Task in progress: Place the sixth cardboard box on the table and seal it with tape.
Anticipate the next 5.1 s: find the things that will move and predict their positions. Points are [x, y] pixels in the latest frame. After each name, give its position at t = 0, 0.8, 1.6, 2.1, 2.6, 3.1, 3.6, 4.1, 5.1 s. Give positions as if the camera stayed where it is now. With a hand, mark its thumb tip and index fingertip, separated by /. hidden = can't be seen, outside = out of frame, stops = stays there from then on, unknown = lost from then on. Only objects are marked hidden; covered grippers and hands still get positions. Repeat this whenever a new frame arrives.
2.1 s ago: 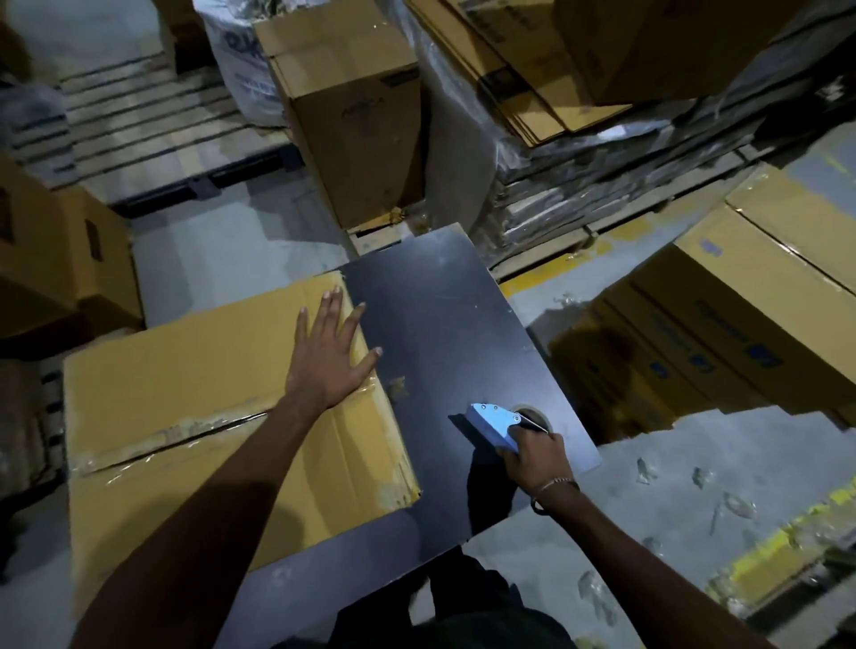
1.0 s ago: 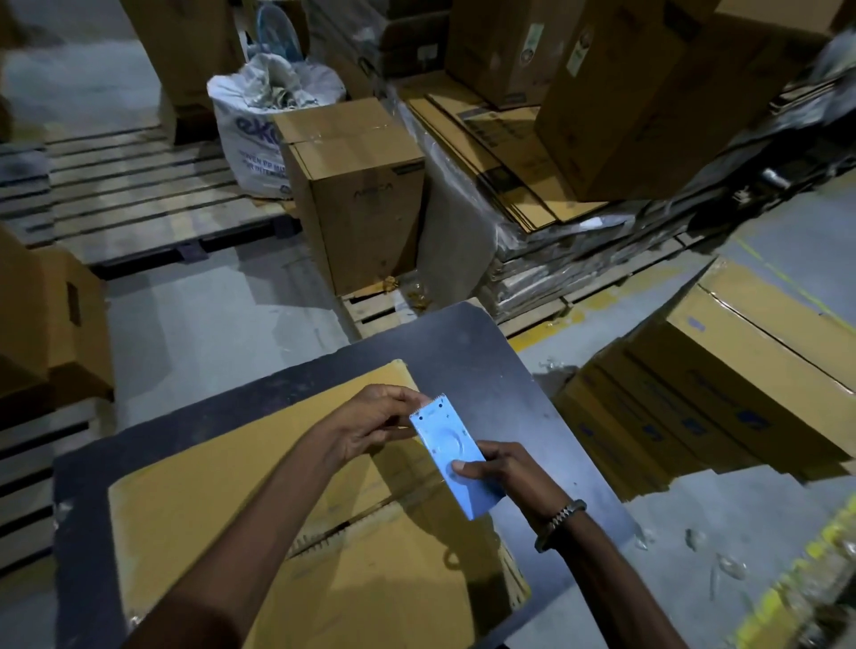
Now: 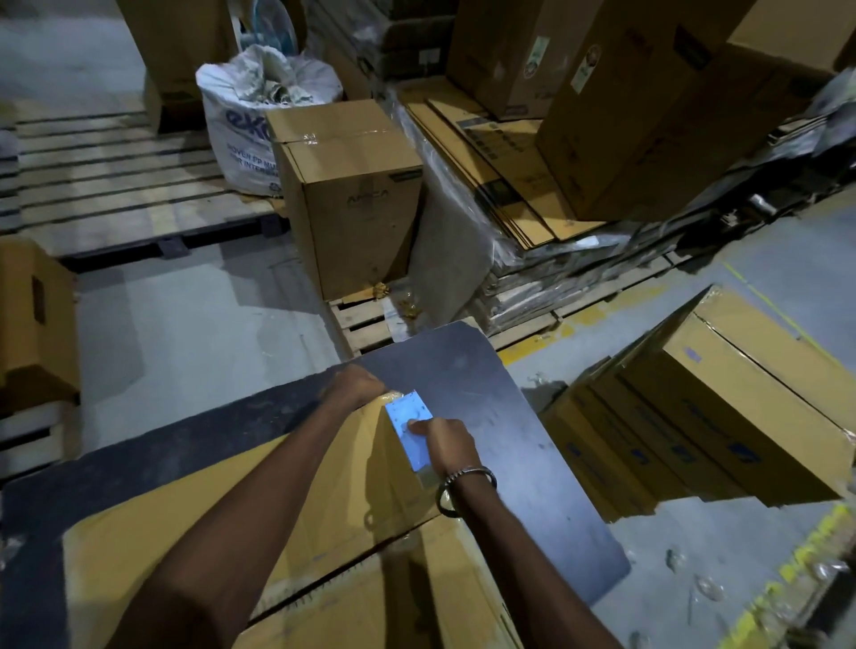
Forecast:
blue tape dispenser: [415, 431] [417, 433] [450, 503] [475, 548] [473, 553] [506, 624] [506, 627] outside outside
left hand: [392, 393]/[376, 397] [402, 388]/[391, 394] [406, 386]/[386, 384] [405, 388]/[385, 385] [442, 462]/[414, 413] [447, 463]/[419, 412] [466, 518]/[443, 471] [464, 519]/[442, 472] [501, 559]/[468, 507]
right hand: [408, 422]/[418, 435] [412, 411]/[433, 428] [455, 482]/[474, 502] [479, 529]/[498, 547] [475, 534]/[491, 559] [514, 614]/[533, 630] [514, 618]/[532, 627] outside outside

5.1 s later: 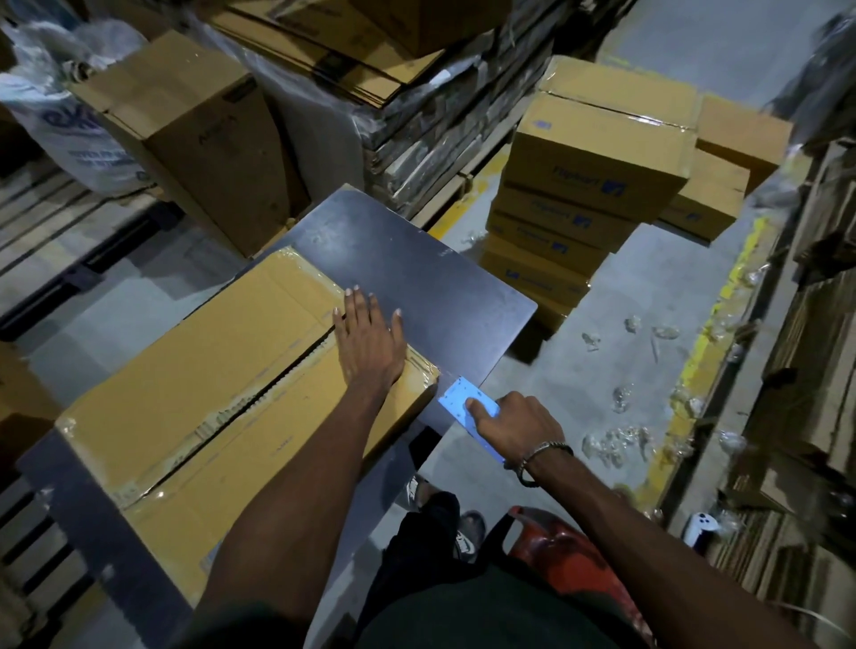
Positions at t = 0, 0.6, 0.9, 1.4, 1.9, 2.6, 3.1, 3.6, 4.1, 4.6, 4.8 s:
blue tape dispenser: [475, 416] [505, 479] [526, 437] [477, 339] stops
left hand: [394, 313]/[365, 298] [397, 312]/[366, 298] [395, 310]/[365, 297] [428, 360]/[380, 324] [443, 376]/[384, 324] [439, 373]/[384, 329] [360, 375]/[331, 358] [359, 376]/[334, 358] [308, 360]/[274, 345] stops
right hand: [473, 397]/[499, 421] [500, 467]/[521, 479] [523, 428]/[541, 452] [475, 357]/[488, 358] [493, 351]/[493, 343] [464, 357]/[455, 355] [396, 369]/[416, 346] [360, 336]/[374, 308] [321, 306]/[338, 283] [295, 277]/[322, 282] [284, 256]/[314, 250]

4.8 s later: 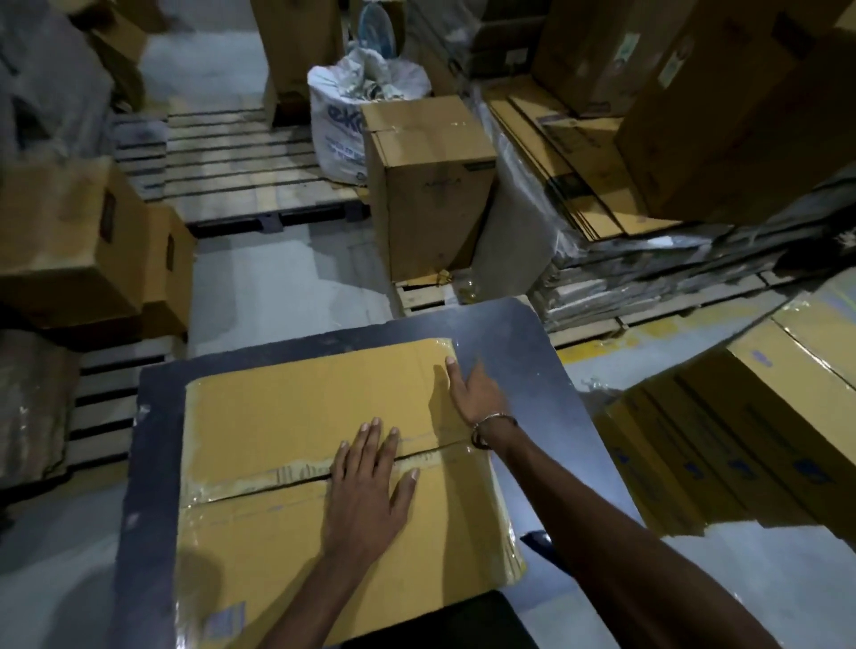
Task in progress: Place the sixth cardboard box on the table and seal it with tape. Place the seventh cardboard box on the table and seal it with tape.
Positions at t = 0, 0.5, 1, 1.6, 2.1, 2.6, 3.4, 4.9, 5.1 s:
cardboard box with worn taped seam: [341, 484] [341, 484] [346, 483] [388, 400] [706, 361] outside outside hidden hidden
left hand: [409, 472]/[390, 434] [411, 466]/[392, 425] [242, 469]/[182, 467] [316, 382]/[210, 362] [617, 322]/[522, 271] outside/[851, 234] outside outside outside
right hand: [450, 359]/[473, 359] [424, 353]/[451, 334] [427, 374]/[438, 394] [469, 360]/[502, 362] [760, 361]/[809, 366] outside outside outside outside

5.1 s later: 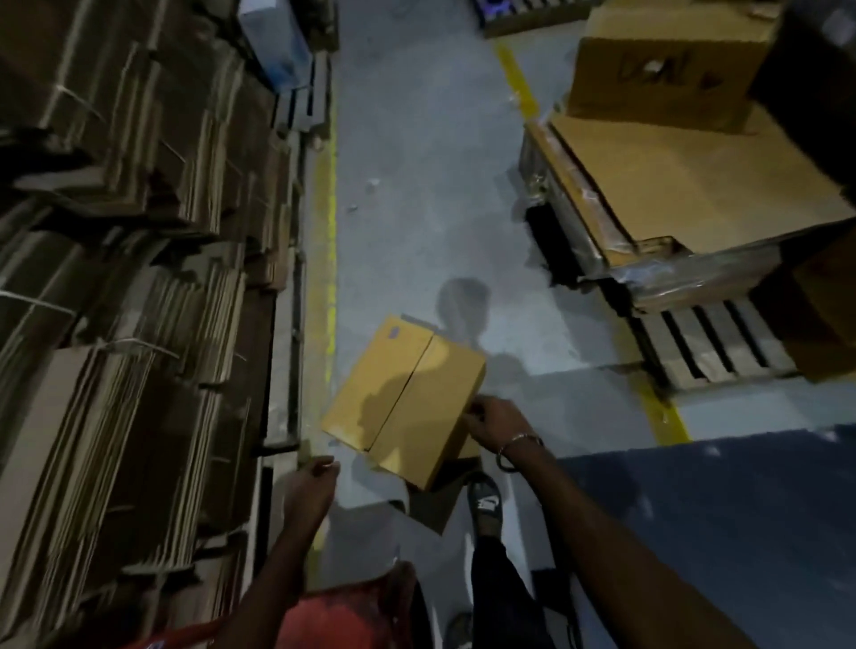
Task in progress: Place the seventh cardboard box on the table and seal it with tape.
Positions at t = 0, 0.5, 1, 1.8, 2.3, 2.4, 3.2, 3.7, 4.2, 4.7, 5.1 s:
cardboard box with barcode: [404, 399] [404, 399] [401, 398] [467, 306] [837, 499] outside outside outside stops
left hand: [335, 468]/[338, 469] [344, 460]/[346, 468] [372, 427]/[379, 441] [403, 305]/[382, 334] [740, 369]/[654, 352] outside/[726, 396] outside outside outside outside outside
right hand: [459, 416]/[467, 414] [453, 359]/[462, 359] [425, 341]/[448, 337] [560, 232]/[598, 264] outside outside outside outside outside outside outside

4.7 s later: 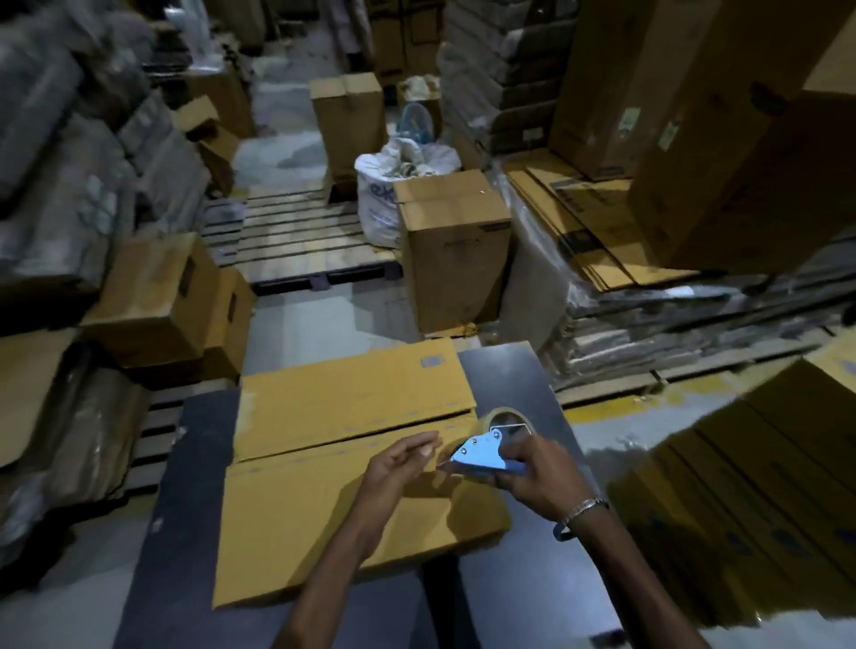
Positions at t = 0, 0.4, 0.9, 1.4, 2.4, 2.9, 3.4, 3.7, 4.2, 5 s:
blue tape dispenser: [488, 450] [359, 455] [304, 448] [250, 437] [254, 437] [253, 442] [261, 447] [275, 449] [339, 440] [400, 434]
left hand: [428, 452]/[437, 439] [329, 458]/[336, 458] [263, 442]/[290, 452] [236, 457]/[243, 455] [227, 467]/[232, 475] [218, 482]/[216, 489] [227, 452]/[234, 463] [230, 455]/[233, 464] [232, 457]/[235, 470] [333, 456]/[288, 444]
right hand: [489, 479]/[503, 479] [370, 474]/[381, 472] [323, 460]/[320, 458] [266, 441]/[275, 445] [268, 434]/[286, 432] [265, 431]/[274, 442] [245, 448]/[284, 438] [255, 449]/[291, 436] [322, 440]/[352, 422] [383, 433]/[408, 421]

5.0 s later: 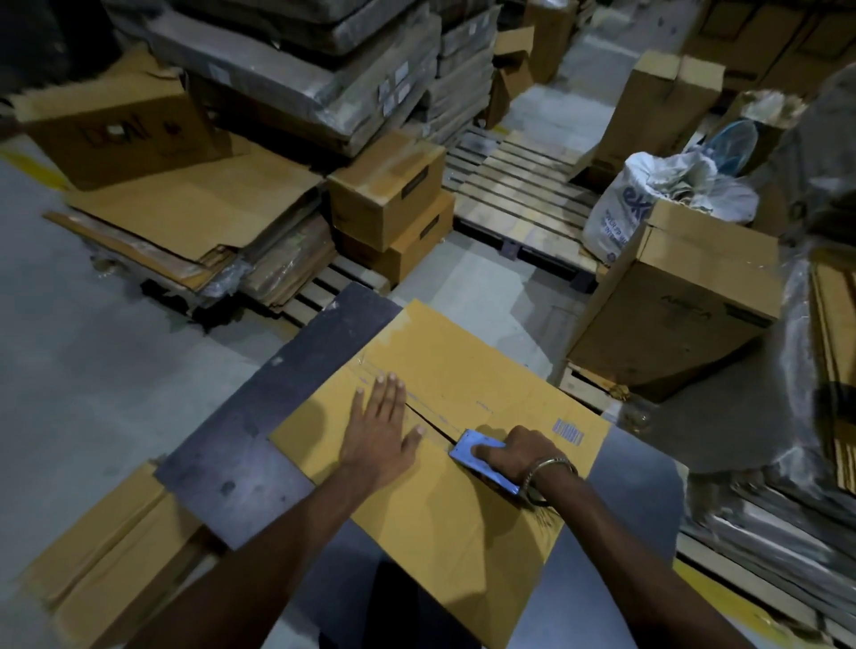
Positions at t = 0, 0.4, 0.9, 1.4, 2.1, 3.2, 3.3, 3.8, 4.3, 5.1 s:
blue tape dispenser: [490, 463] [489, 462] [535, 492] [585, 535] [594, 539] [618, 589] [615, 587] [607, 582] [608, 617] [623, 623]
left hand: [420, 426]/[395, 384] [454, 487]/[443, 425] [453, 483]/[441, 422] [460, 480]/[443, 423] [549, 565]/[528, 486] [553, 559]/[550, 500] [553, 553]/[554, 501] [565, 529]/[547, 503] [563, 533]/[549, 505] [560, 551]/[557, 499]
right hand: [475, 446]/[504, 452] [473, 445]/[501, 455] [514, 475]/[547, 487] [564, 512]/[608, 541] [574, 518]/[624, 554] [600, 562]/[625, 605] [598, 560]/[624, 602] [589, 556]/[619, 603] [593, 582]/[607, 620] [609, 630]/[622, 648]

